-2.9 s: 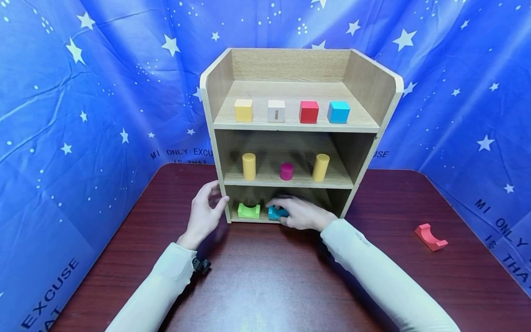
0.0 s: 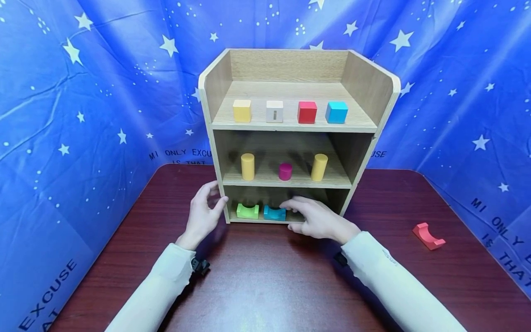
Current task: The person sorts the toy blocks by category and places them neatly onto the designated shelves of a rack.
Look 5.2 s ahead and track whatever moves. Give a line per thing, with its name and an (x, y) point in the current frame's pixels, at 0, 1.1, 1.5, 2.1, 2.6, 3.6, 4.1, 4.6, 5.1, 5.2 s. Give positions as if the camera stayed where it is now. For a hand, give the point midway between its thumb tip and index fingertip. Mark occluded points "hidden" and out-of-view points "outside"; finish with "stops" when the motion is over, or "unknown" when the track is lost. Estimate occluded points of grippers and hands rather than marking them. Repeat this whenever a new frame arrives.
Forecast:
right hand: (289, 217) (321, 224) (336, 225) (365, 224) (386, 225) (423, 223) (429, 230) (429, 233) stops

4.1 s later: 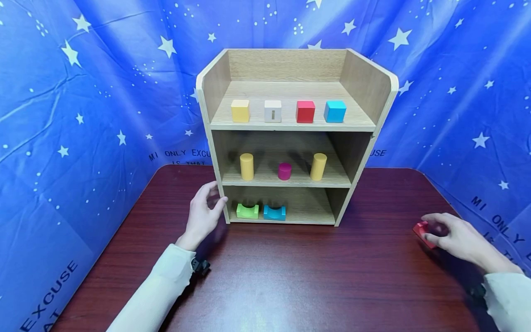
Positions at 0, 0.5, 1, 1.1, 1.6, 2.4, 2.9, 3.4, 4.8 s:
red arch block: (426, 235) (426, 234) (422, 234) (421, 233) (420, 234) (417, 232) (411, 230) (393, 228) (351, 231)
right hand: (429, 229) (429, 231) (426, 233) (425, 232) (422, 234) (421, 232) (413, 229) (393, 227) (352, 231)

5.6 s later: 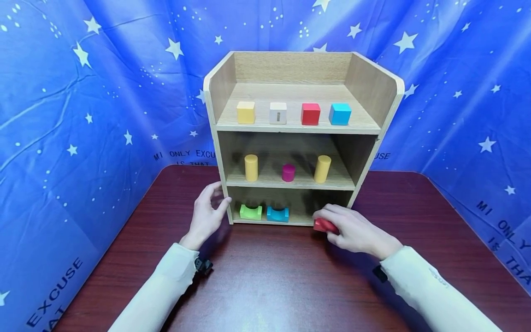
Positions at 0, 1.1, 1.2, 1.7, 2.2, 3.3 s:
red arch block: (326, 226) (309, 217) stops
right hand: (326, 227) (311, 217) (310, 216) (310, 218) (310, 218) (306, 214)

